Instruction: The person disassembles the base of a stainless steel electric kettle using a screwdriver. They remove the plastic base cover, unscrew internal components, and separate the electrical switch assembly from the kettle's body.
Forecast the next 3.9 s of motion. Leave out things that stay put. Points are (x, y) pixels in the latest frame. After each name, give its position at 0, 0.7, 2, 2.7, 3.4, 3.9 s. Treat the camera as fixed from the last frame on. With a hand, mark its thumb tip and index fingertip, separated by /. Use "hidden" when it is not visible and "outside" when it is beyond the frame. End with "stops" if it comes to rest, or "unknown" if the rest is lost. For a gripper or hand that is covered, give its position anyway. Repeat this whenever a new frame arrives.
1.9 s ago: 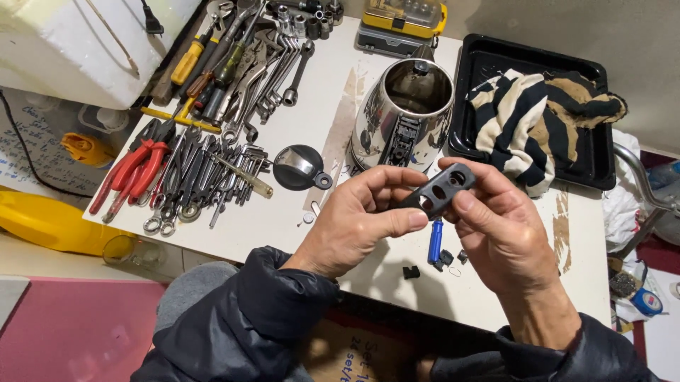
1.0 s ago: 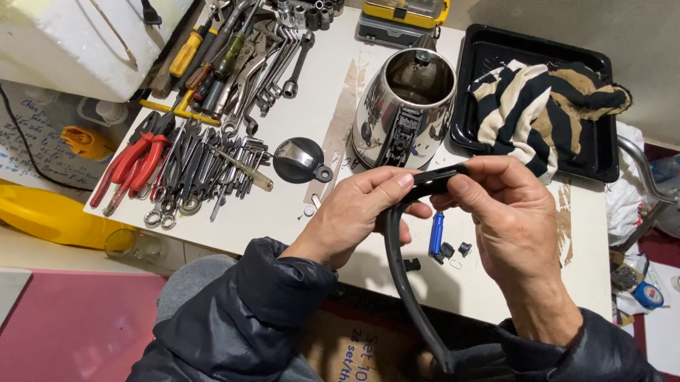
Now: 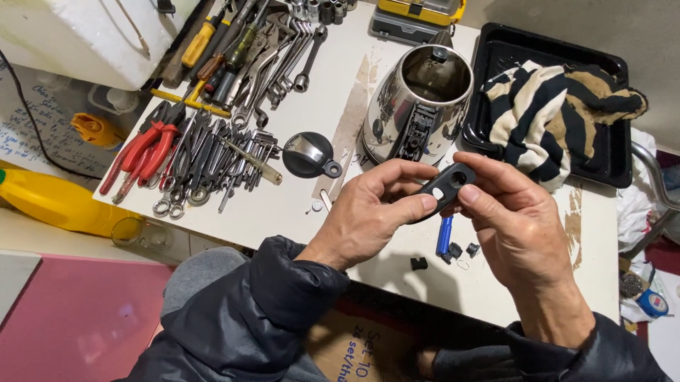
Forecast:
left hand: (433, 202)/(439, 176) (433, 209)/(438, 180) (435, 215)/(439, 179) (430, 224)/(440, 178) (423, 211)/(430, 179) (437, 218)/(439, 185)
right hand: (464, 190)/(459, 155) (463, 194)/(459, 159) (469, 190)/(462, 164) (471, 187)/(466, 164) (484, 215)/(478, 201) (466, 258)/(469, 243)

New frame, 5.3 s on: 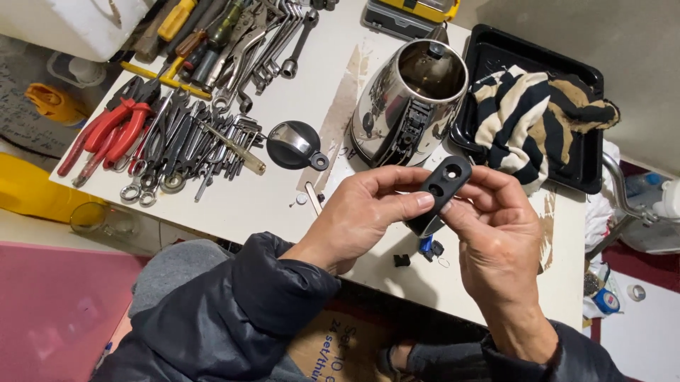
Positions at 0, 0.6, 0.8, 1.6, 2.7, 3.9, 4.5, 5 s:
left hand: (430, 202)/(437, 177) (436, 203)/(442, 184) (438, 203)/(442, 182) (435, 202)/(440, 181) (425, 187)/(438, 185) (430, 199)/(429, 185) (433, 204)/(433, 188) (434, 203)/(434, 186)
right hand: (443, 205)/(466, 170) (457, 201)/(472, 172) (459, 205)/(473, 175) (469, 201)/(478, 174) (458, 203)/(475, 174) (458, 206)/(460, 172) (450, 210)/(461, 176) (452, 210)/(463, 176)

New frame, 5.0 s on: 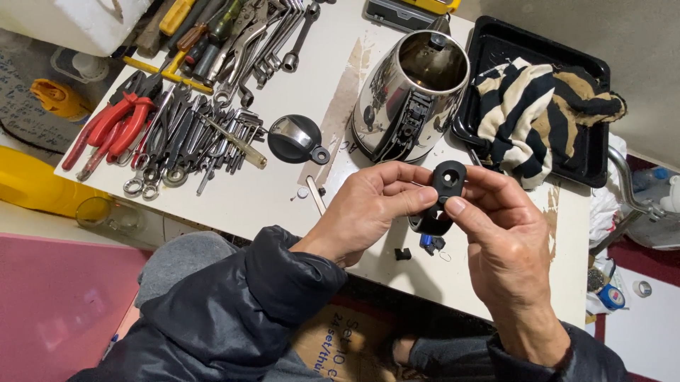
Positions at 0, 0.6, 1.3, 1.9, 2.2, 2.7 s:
left hand: (433, 196)/(434, 180) (432, 196)/(434, 179) (429, 194)/(433, 180) (429, 195)/(433, 179) (411, 173)/(412, 163) (402, 145)/(397, 122)
right hand: (452, 204)/(463, 169) (459, 201)/(463, 170) (447, 204)/(461, 169) (442, 205)/(458, 167) (450, 193)/(458, 165) (474, 179)/(474, 162)

